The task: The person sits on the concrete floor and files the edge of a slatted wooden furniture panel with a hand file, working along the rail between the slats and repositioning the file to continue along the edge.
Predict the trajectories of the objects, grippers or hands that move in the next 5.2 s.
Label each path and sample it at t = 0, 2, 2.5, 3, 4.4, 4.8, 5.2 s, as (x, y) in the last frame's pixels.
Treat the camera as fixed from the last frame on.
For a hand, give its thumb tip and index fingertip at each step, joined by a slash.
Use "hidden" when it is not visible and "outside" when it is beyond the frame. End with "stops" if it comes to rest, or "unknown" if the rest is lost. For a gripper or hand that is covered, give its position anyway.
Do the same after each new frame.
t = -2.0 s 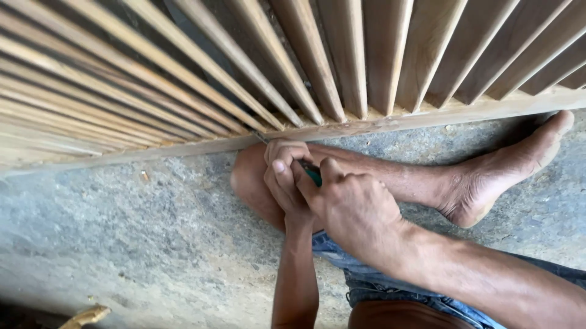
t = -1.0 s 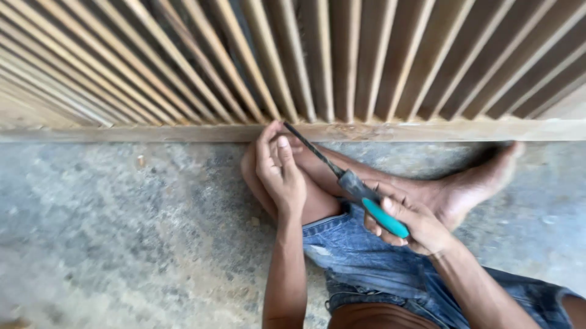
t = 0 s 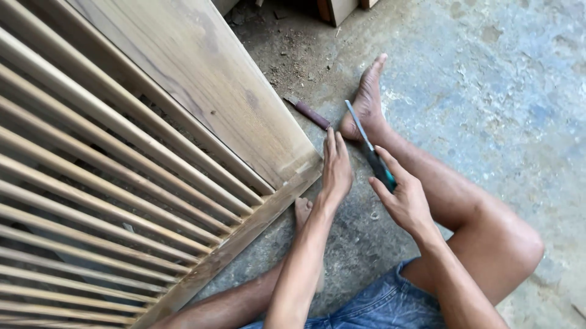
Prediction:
chisel with black and teal handle: (374, 154) hidden hidden (349, 128) (333, 127) (332, 127) (334, 132)
flat metal file with maroon wrap: (313, 115) hidden hidden (322, 95) (312, 93) stops

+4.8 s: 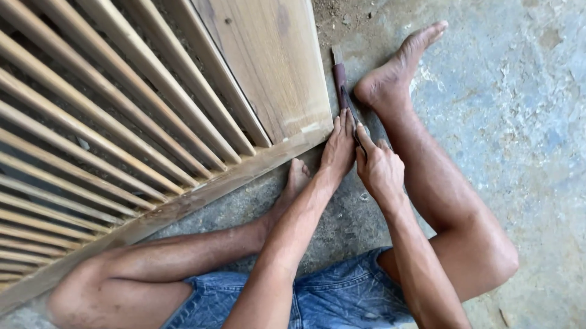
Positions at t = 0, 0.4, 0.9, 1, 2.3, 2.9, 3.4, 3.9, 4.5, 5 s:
chisel with black and teal handle: (358, 131) (359, 137) (358, 143) (360, 134) (343, 139) (371, 141) (381, 182) (374, 178) (348, 153) (354, 143)
flat metal file with maroon wrap: (341, 82) (342, 87) (342, 91) (345, 84) (326, 90) (326, 92) (324, 94) (323, 94) (326, 94) (348, 96)
left hand: (352, 140)/(350, 118) (352, 143)/(350, 122) (352, 143)/(350, 125) (353, 142)/(352, 122) (340, 148)/(336, 126) (333, 147)/(333, 126) (335, 149)/(331, 124) (336, 148)/(331, 123) (328, 147)/(328, 130) (332, 138)/(334, 126)
right hand: (359, 153)/(359, 129) (360, 159)/(359, 136) (361, 159)/(358, 139) (360, 154)/(358, 133) (345, 161)/(343, 140) (379, 161)/(372, 143) (403, 198)/(381, 180) (391, 211)/(366, 178) (349, 167)/(352, 143) (354, 162)/(353, 140)

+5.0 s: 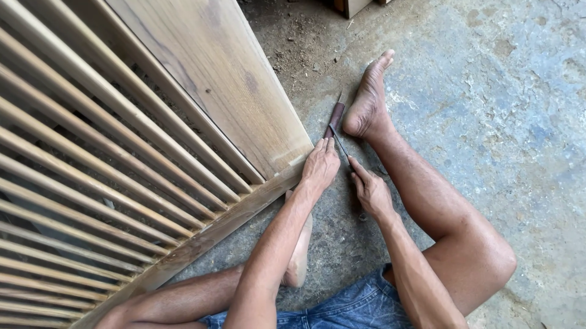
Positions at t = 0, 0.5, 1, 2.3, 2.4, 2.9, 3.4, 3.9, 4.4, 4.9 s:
chisel with black and teal handle: (349, 160) (343, 161) (346, 157) (357, 171) (361, 155) (204, 232) (193, 243) (202, 259) (199, 279) (205, 279)
flat metal file with maroon wrap: (335, 120) (332, 121) (333, 123) (281, 125) (273, 125) (273, 125) (273, 125) hidden hidden hidden
left hand: (330, 159)/(331, 148) (331, 154)/(330, 148) (339, 156)/(333, 152) outside/(190, 325) (226, 322)/(216, 321) (270, 305)/(246, 305) (238, 298)/(225, 297) (212, 252)/(201, 248) (192, 256)/(200, 261) (198, 262)/(212, 262)
right hand: (352, 176)/(348, 157) (345, 180)/(342, 162) (347, 179)/(345, 162) (384, 197)/(369, 170) (384, 201)/(368, 175) (227, 231)/(198, 227) (207, 227)/(188, 243) (211, 270)/(201, 260) (202, 297)/(196, 276) (206, 296)/(199, 274)

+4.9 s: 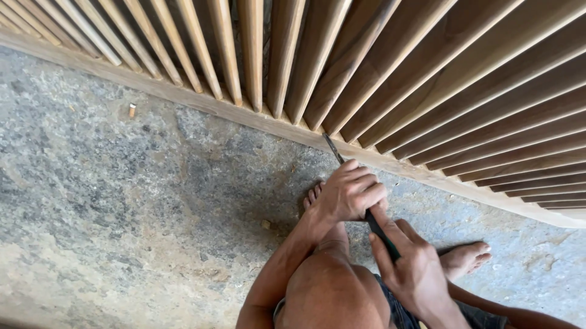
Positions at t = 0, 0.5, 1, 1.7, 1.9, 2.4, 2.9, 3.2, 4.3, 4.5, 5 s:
chisel with black and teal handle: (364, 205) (365, 203) (364, 203) (364, 202) (364, 206) (363, 207) (363, 204) (363, 203) (359, 230) (364, 206) (383, 194)
left hand: (397, 199)/(373, 192) (397, 193)/(375, 194) (394, 200)/(372, 191) (391, 188)/(373, 192) (392, 191)/(374, 193) (392, 192)/(373, 194) (389, 189)/(370, 191) (392, 187)/(372, 188) (378, 199)/(372, 199) (388, 188)/(372, 190) (339, 178)/(300, 145)
right hand: (374, 237)/(376, 202) (375, 239)/(376, 205) (373, 234)/(375, 201) (374, 238)/(374, 205) (373, 241)/(374, 207) (374, 243)/(374, 210) (373, 238)/(373, 207) (374, 234)/(375, 202) (372, 246)/(368, 214) (373, 238)/(376, 208) (391, 242)/(404, 204)

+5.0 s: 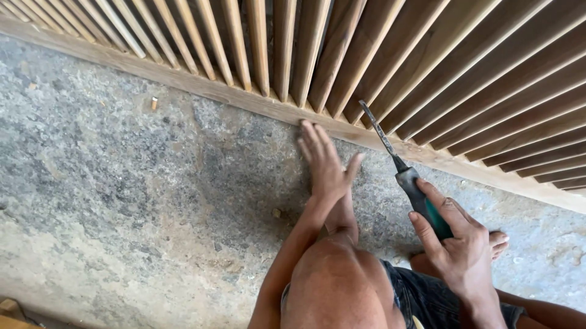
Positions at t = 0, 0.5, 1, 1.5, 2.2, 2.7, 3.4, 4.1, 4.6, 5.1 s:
chisel with black and teal handle: (403, 170) (404, 169) (404, 166) (402, 175) (379, 175) (377, 175) (375, 174) (374, 172) (373, 169) (375, 154)
left hand: (358, 158)/(318, 127) (368, 154)/(333, 117) (365, 144)/(319, 118) (365, 170)/(366, 158) (388, 159)/(380, 164) (385, 158)/(379, 161) (379, 156)/(376, 162) (378, 152)/(372, 160) (384, 151)/(373, 158) (382, 141)/(371, 154)
right hand: (412, 217)/(424, 179) (411, 217)/(423, 182) (415, 218)/(425, 183) (413, 221)/(424, 182) (392, 210)/(389, 177) (391, 210)/(390, 178) (389, 209)/(390, 178) (384, 202)/(383, 169) (383, 201)/(380, 169) (385, 193)/(382, 161)

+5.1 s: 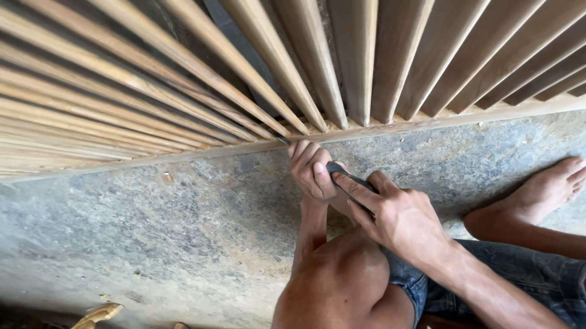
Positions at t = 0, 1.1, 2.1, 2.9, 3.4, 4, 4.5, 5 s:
chisel with black and teal handle: (331, 168) (337, 176) (330, 181) (329, 180) (330, 179) (325, 178) (328, 177) (332, 179)
left hand: (323, 160)/(332, 167) (337, 200)/(333, 178) (322, 165)/(335, 168) (319, 171)/(331, 173) (318, 169)/(331, 171) (314, 168)/(323, 172) (323, 174)/(331, 175) (323, 172)/(335, 172)
right hand: (356, 202)/(343, 172) (356, 209)/(348, 177) (352, 208)/(340, 179) (349, 208)/(339, 179) (348, 206)/(337, 178) (342, 206)/(326, 180) (354, 214)/(339, 183) (357, 209)/(344, 182)

